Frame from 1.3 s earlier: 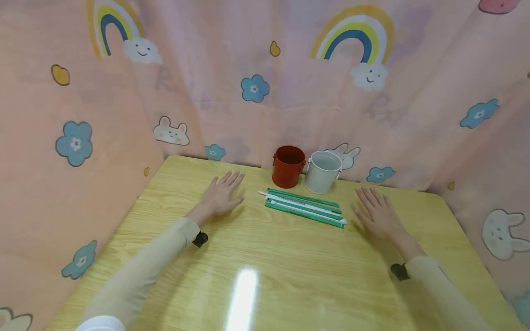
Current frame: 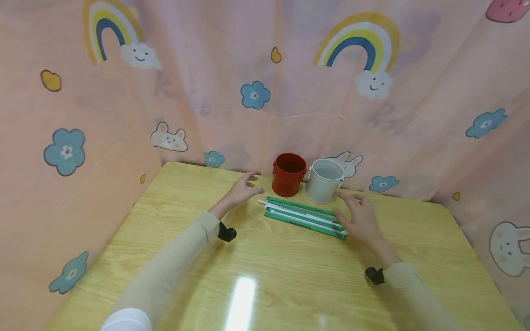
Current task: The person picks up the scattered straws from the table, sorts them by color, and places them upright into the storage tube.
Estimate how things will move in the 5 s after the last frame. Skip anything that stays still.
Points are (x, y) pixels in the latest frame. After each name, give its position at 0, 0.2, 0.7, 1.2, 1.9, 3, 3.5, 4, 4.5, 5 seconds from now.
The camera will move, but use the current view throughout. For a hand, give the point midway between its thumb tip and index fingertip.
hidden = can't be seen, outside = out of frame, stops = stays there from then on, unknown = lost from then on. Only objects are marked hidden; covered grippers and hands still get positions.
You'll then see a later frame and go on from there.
green wrapped straw: (304, 225) (304, 225) (304, 225) (304, 225) (304, 225) (303, 225) (304, 226) (309, 226) (313, 215) (315, 195)
left hand: (269, 180) (272, 179) (276, 174) (282, 173) (289, 169) (290, 172) stops
right hand: (344, 202) (339, 202) (329, 203) (319, 209) (308, 219) (305, 225) (306, 225) (312, 227) (318, 215) (322, 197)

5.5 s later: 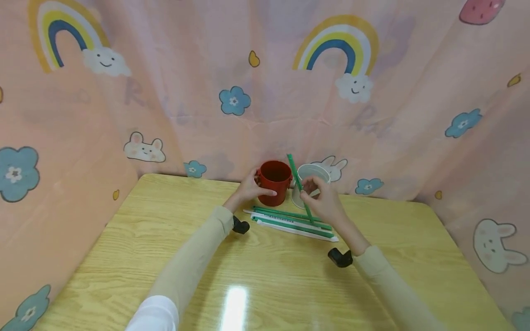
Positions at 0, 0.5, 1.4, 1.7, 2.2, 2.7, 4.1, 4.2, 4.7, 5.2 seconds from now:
green wrapped straw: (301, 189) (308, 164) (302, 148) (295, 158) (295, 162) (294, 173) stops
right hand: (309, 188) (316, 166) (309, 152) (303, 160) (300, 166) (310, 168) (303, 207) (302, 210) (294, 215) (292, 216)

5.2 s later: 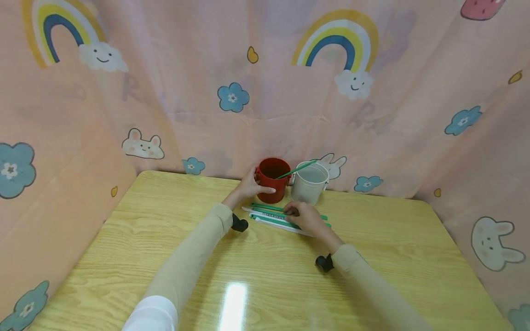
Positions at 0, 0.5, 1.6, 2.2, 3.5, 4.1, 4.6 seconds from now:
green wrapped straw: (290, 214) (291, 217) (310, 196) (318, 171) (303, 162) (304, 166) (296, 170)
right hand: (291, 214) (291, 214) (317, 198) (323, 174) (307, 165) (302, 170) (302, 173)

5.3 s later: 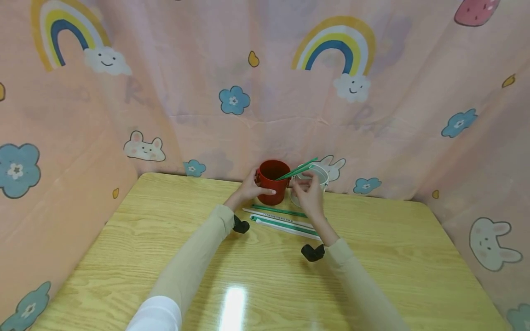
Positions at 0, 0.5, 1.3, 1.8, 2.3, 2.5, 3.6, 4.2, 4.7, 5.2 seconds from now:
green wrapped straw: (289, 212) (289, 212) (290, 212) (289, 214) (290, 214) (290, 214) (301, 213) (307, 198) (305, 181) (316, 159)
right hand: (305, 177) (298, 196) (293, 208) (292, 211) (293, 212) (293, 211) (304, 213) (312, 197) (312, 179) (321, 163)

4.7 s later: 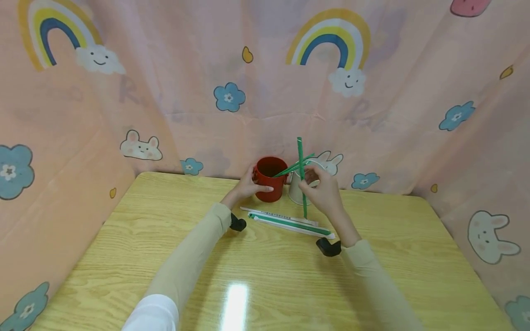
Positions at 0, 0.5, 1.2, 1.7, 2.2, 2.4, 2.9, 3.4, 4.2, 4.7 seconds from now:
green wrapped straw: (302, 177) (312, 156) (300, 162) (294, 163) (292, 167) stops
right hand: (309, 175) (317, 159) (304, 164) (296, 168) (297, 173) (295, 177) (292, 196) (291, 215) (296, 222) (295, 221)

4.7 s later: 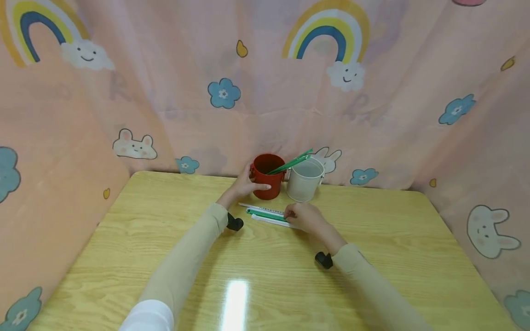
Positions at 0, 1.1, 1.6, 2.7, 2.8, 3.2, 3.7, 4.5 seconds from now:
green wrapped straw: (286, 220) (287, 221) (297, 215) (322, 170) (322, 166) (313, 159) (304, 157) (290, 162)
right hand: (293, 219) (294, 219) (302, 215) (326, 172) (327, 167) (318, 159) (311, 160) (302, 168)

